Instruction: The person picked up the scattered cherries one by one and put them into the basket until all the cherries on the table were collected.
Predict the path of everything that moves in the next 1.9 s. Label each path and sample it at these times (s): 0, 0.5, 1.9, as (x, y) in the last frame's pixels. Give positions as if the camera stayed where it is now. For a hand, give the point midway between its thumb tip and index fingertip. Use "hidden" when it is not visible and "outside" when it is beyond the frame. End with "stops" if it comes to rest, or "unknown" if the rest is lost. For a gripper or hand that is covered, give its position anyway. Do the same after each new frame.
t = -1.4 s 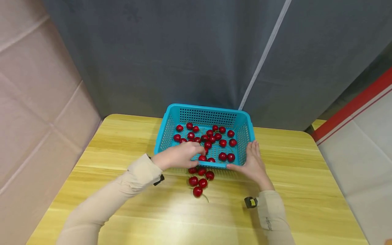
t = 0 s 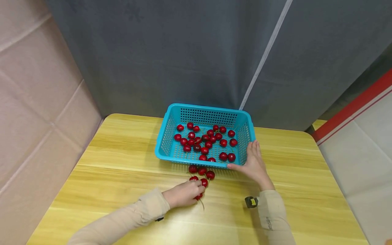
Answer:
red cherry: (198, 195) (200, 195) (193, 115)
left hand: (198, 200) (201, 198) (194, 117)

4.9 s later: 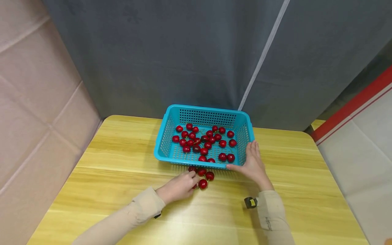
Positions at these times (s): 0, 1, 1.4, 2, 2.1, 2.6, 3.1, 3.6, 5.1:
red cherry: (194, 185) (190, 150) (180, 137) (179, 137) (176, 146) stops
red cherry: (203, 184) (203, 184) (203, 184) (203, 184) (203, 184) (203, 184) (203, 185) (204, 184) (200, 173)
left hand: (196, 186) (191, 153) (183, 138) (180, 138) (180, 138) (189, 155) (204, 189) (204, 188) (201, 177)

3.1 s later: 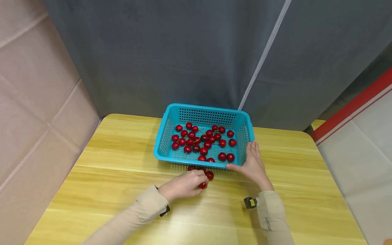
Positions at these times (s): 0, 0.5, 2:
red cherry: (203, 184) (203, 184) (200, 173)
left hand: (204, 189) (204, 188) (201, 177)

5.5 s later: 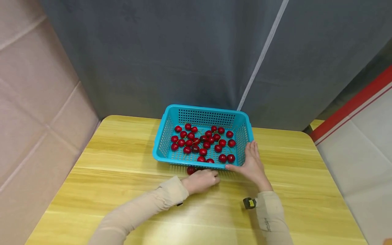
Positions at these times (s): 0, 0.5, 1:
red cherry: hidden (214, 186) (204, 152)
left hand: (215, 185) (216, 187) (206, 155)

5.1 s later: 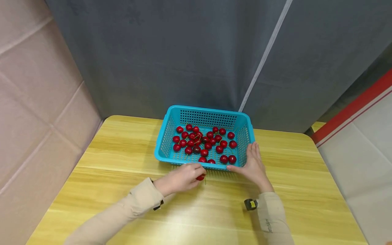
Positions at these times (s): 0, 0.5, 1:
red cherry: (200, 177) (204, 139) (207, 123)
left hand: (202, 180) (208, 141) (208, 123)

